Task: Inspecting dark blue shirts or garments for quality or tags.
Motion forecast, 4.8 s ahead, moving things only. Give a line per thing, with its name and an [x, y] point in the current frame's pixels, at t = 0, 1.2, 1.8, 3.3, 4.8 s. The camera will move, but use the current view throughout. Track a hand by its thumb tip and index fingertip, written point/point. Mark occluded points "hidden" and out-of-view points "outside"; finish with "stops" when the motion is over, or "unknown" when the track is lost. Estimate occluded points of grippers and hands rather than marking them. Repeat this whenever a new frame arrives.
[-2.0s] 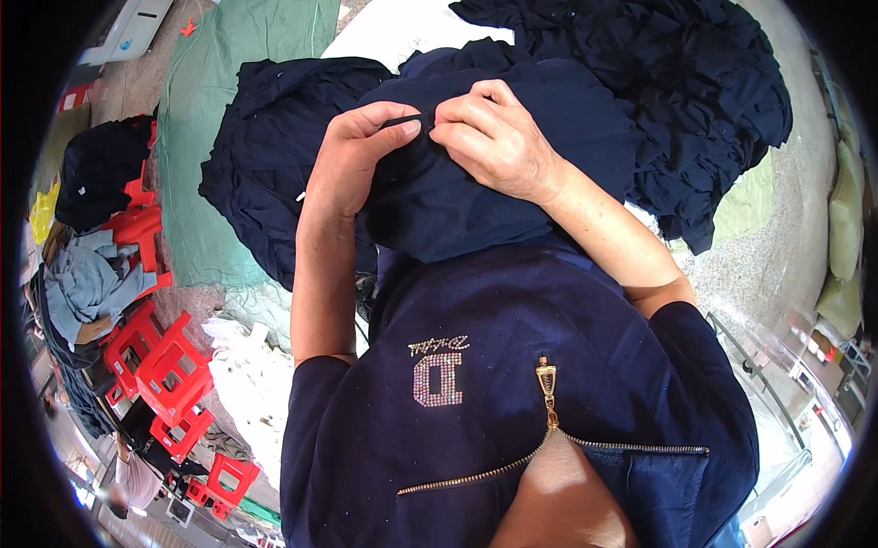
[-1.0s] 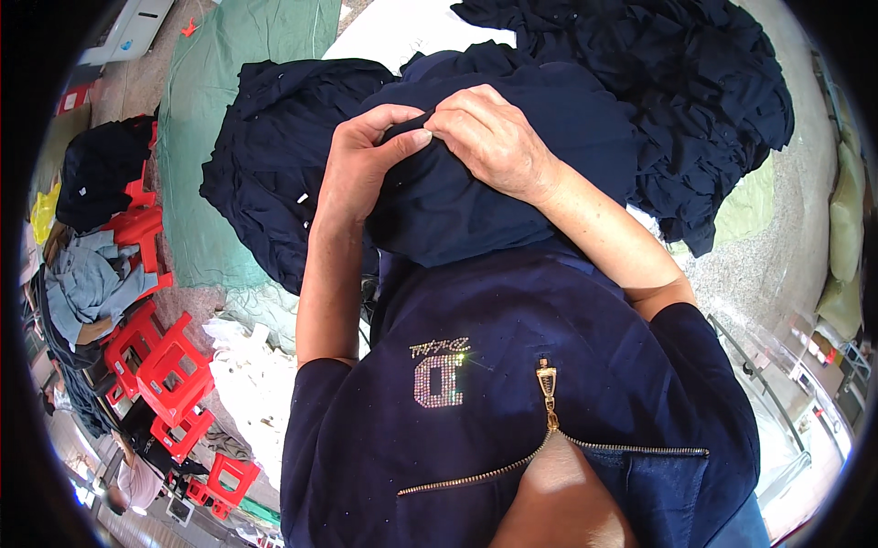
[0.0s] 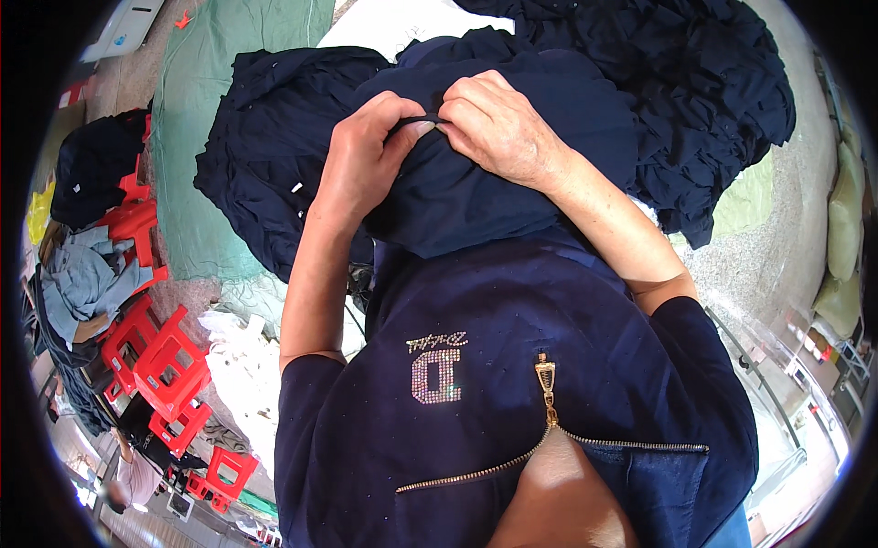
dark navy button-up shirt: [501, 173] [464, 163] [466, 164] [474, 168] [483, 169]
left hand: [420, 128]/[417, 115] [379, 122]/[386, 112] [357, 103]/[369, 93] [390, 123]/[391, 116] [401, 127]/[407, 106]
right hand: [441, 129]/[450, 123] [409, 144]/[403, 133] [408, 140]/[402, 135] [417, 128]/[411, 126] [428, 116]/[431, 109]

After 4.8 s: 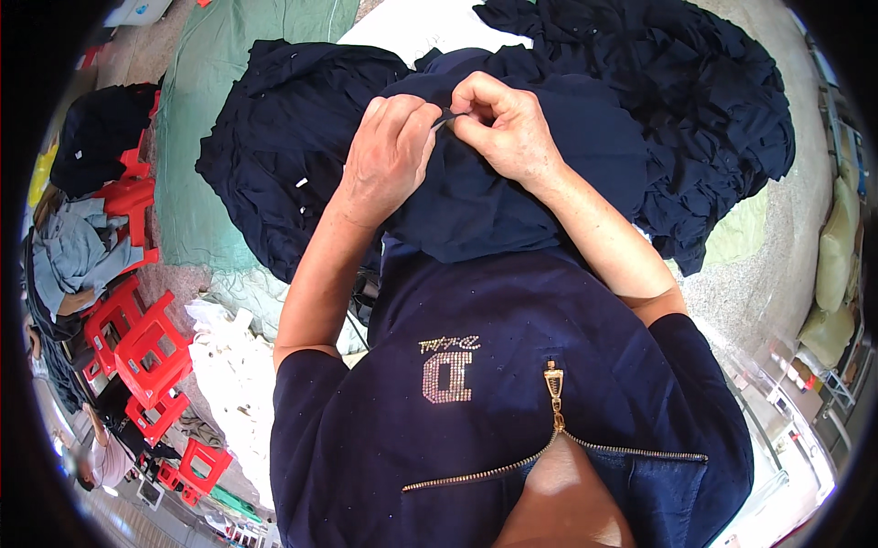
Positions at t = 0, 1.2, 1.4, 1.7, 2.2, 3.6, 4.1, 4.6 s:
dark navy button-up shirt: [510, 181] [724, 97] [735, 94] [703, 92] hidden hidden hidden hidden
dark navy button-up shirt: hidden [518, 135] [518, 135] [493, 132] [488, 138] [515, 60] [502, 147] [496, 152]
left hand: [426, 131]/[438, 111] [406, 124]/[418, 73] [383, 105]/[400, 62] [380, 167]/[392, 101] [223, 79]/[262, 58] [241, 136]/[282, 0] [438, 264]/[512, 240] [392, 307]/[466, 282]

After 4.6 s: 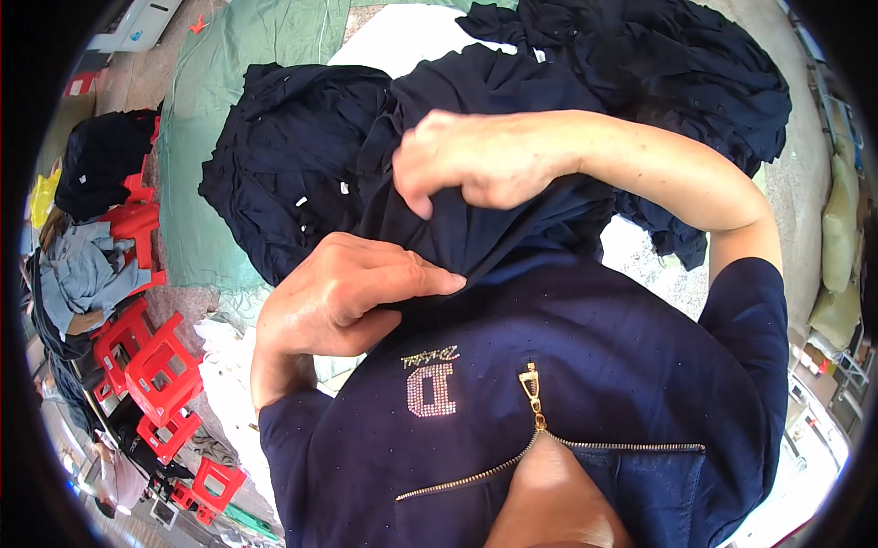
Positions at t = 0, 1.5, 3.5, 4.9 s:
dark navy button-up shirt: [480, 158] [488, 179] [480, 173] [492, 180]
left hand: [385, 309]/[452, 280] [397, 141]/[395, 134] [419, 115]/[426, 114] [438, 149]/[433, 131]
right hand: [469, 190]/[432, 209] [417, 156]/[418, 140] [446, 148]/[440, 141] [455, 145]/[453, 131]

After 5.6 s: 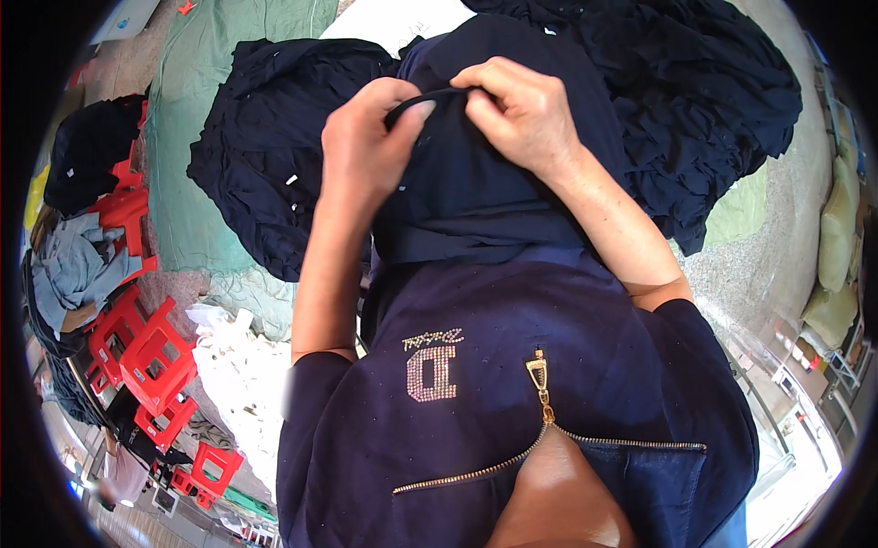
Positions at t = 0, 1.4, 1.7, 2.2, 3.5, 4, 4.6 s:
left hand: [422, 109]/[414, 103] [408, 98]/[413, 95] [408, 104]/[414, 101] [404, 107]/[410, 99] [423, 120]/[425, 115] [430, 131]/[422, 119] [428, 135]/[423, 121]
right hand: [475, 93]/[466, 85] [449, 141]/[438, 138] [449, 139]/[436, 130] [442, 132]/[444, 127] [446, 128]/[446, 126] [444, 129]/[439, 113] [448, 128]/[448, 119]

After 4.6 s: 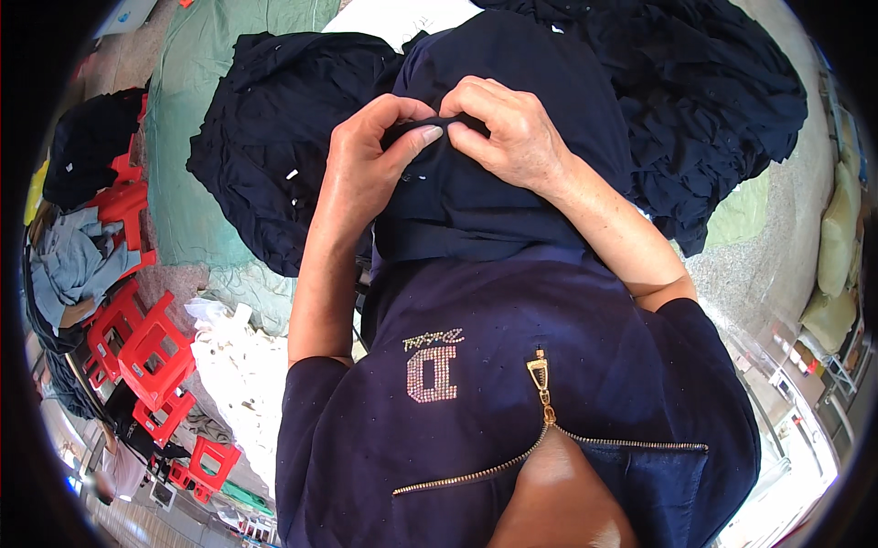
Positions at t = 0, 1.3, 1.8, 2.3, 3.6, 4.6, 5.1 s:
dark navy button-up shirt: [497, 159] [488, 155] [490, 157] [486, 158] [493, 158] [498, 148] [649, 77]
left hand: [431, 132]/[427, 117] [366, 109]/[377, 102] [400, 117]/[397, 110] [405, 136]/[409, 120] [419, 138]/[413, 127] [405, 122]/[399, 107] [377, 138]/[384, 115]
right hand: [453, 125]/[453, 116] [431, 147]/[423, 140] [419, 133]/[413, 126] [436, 142]/[437, 134] [445, 126]/[446, 116] [521, 165]/[496, 148] unknown

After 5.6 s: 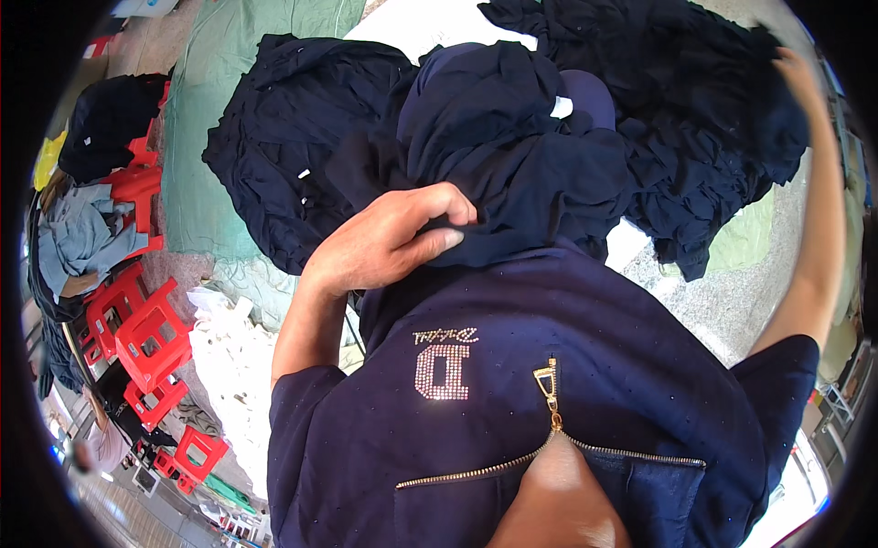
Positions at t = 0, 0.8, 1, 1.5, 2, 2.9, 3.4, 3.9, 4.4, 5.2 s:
dark navy button-up shirt: [720, 85] [731, 112] hidden hidden hidden hidden hidden hidden hidden hidden
dark navy button-up shirt: [487, 171] [507, 145] [483, 138] [482, 106] [493, 157] [488, 152] stops
left hand: [443, 233]/[441, 222] [392, 138]/[396, 87] [387, 142]/[404, 113] [312, 204]/[329, 174] [408, 181]/[421, 166] [378, 163]/[385, 145] [405, 164]/[403, 158] [380, 88]/[391, 82] [377, 82]/[399, 80] [394, 109]/[414, 104]
right hand: [733, 48]/[733, 35] [623, 97]/[612, 82] [567, 167]/[568, 104] [685, 134]/[691, 116] [566, 161]/[548, 148] [420, 167]/[422, 155] [427, 166]/[432, 164] [440, 191]/[439, 178] [434, 126]/[415, 123] [423, 155]/[424, 122]

